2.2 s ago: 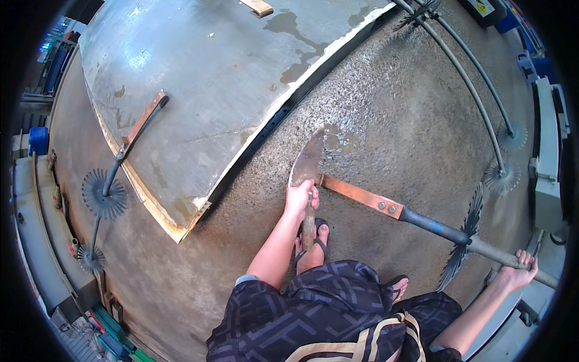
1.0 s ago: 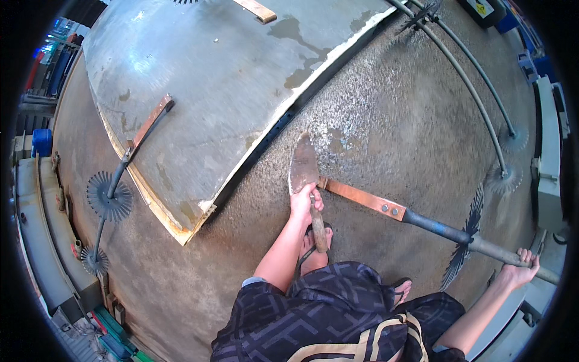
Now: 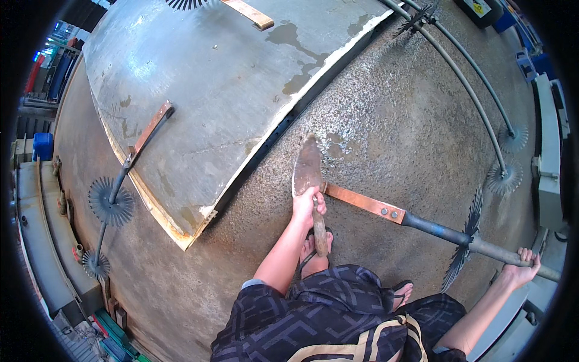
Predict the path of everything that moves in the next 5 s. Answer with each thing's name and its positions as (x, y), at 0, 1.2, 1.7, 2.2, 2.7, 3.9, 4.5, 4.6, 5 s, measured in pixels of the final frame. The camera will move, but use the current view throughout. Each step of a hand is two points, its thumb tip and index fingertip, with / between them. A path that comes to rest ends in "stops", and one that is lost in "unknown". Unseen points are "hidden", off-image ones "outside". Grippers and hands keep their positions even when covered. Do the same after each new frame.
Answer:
gray rod with spiked discs and copper hook: (493, 252) (492, 249) (519, 263) (529, 281) (529, 281) (548, 204) outside outside outside
left hand: (316, 187)/(318, 192) (315, 183)/(316, 189) (306, 194)/(307, 195) (308, 194)/(304, 187) (298, 195)/(284, 178) (399, 230)/(392, 224) (310, 86)/(305, 89) (289, 69)/(286, 72) (270, 29)/(268, 35)
right hand: (537, 253)/(531, 259) (536, 252)/(531, 258) (534, 249)/(528, 251) (533, 246)/(528, 248) (533, 257)/(526, 261) unknown

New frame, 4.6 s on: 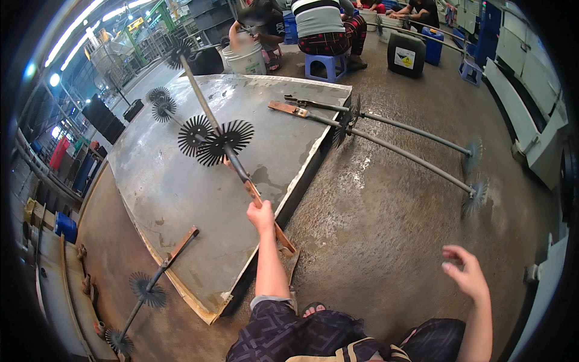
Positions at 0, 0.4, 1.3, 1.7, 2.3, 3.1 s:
gray rod with spiked discs and copper hook: (214, 123) (196, 120) (241, 103) (245, 102) stops
blue-gray rod with spiked discs and copper hook: (140, 304) (140, 304) (140, 304) (140, 304) (140, 304) (142, 318)
left hand: (266, 200)/(265, 202) (250, 175)/(250, 180) (297, 140)/(291, 144) (301, 138)/(297, 139) (219, 262)/(216, 259) (177, 279)/(168, 267)
right hand: (445, 267)/(446, 250) (429, 286)/(432, 270) (433, 301)/(440, 287) (430, 295)/(435, 283) (432, 288)/(431, 277) (432, 291)/(433, 281)

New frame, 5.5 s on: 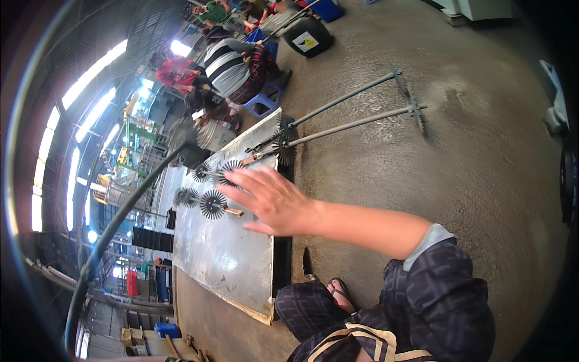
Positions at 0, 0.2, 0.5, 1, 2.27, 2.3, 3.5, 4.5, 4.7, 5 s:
metal trowel with wooden handle: (308, 270) (308, 270) (308, 270) (308, 270) (308, 270) (308, 270) (301, 244) (303, 240) (307, 240) (307, 243)
blue-gray rod with spiked discs and copper hook: hidden hidden (256, 157) (208, 202) (432, 210) (431, 209) (436, 216) (423, 219) (431, 221) (424, 220)
right hand: (249, 225)/(226, 184) (251, 191)/(229, 142) (295, 178)/(277, 138) (258, 161)/(254, 158) (442, 215)/(451, 206) (442, 214)/(450, 205) (434, 229)/(446, 214) (427, 232)/(442, 218) (428, 232)/(442, 218) (424, 227)/(438, 216)

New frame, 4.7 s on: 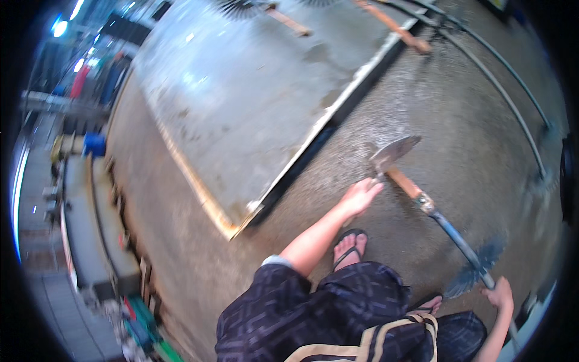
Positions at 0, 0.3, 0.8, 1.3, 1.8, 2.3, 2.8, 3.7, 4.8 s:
metal trowel with wooden handle: (382, 165) (375, 169) (378, 170) (369, 163) (380, 161) (374, 156) (377, 158) (374, 155) (378, 158)
left hand: (379, 183)/(372, 189) (377, 192)/(366, 189) (371, 191)/(361, 189) (370, 186)/(360, 182) (375, 177)/(368, 179) (371, 174)/(369, 183) (370, 174)/(370, 183) (372, 175)/(370, 182) (375, 179)/(370, 186)

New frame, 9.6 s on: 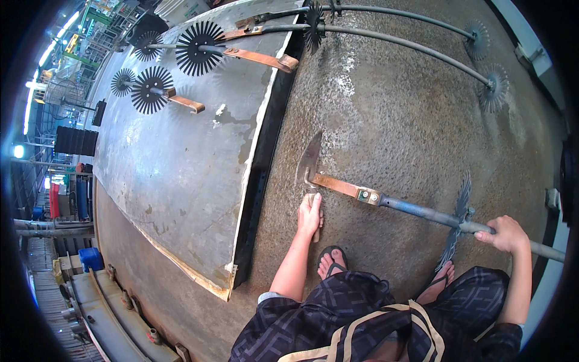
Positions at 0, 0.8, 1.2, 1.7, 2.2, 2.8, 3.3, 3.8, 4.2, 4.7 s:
metal trowel with wooden handle: (307, 176) (307, 177) (315, 186) (306, 181) (308, 179) (310, 187) (324, 199) (333, 190) (323, 187) (323, 188)
left hand: (320, 198)/(320, 203) (319, 199)/(318, 202) (322, 208)/(312, 207) (319, 200)/(307, 199) (322, 200)/(312, 200) (329, 213)/(320, 214) (338, 223)/(330, 226) (338, 205)/(342, 215) (338, 201)/(344, 209) (342, 203)/(345, 211)

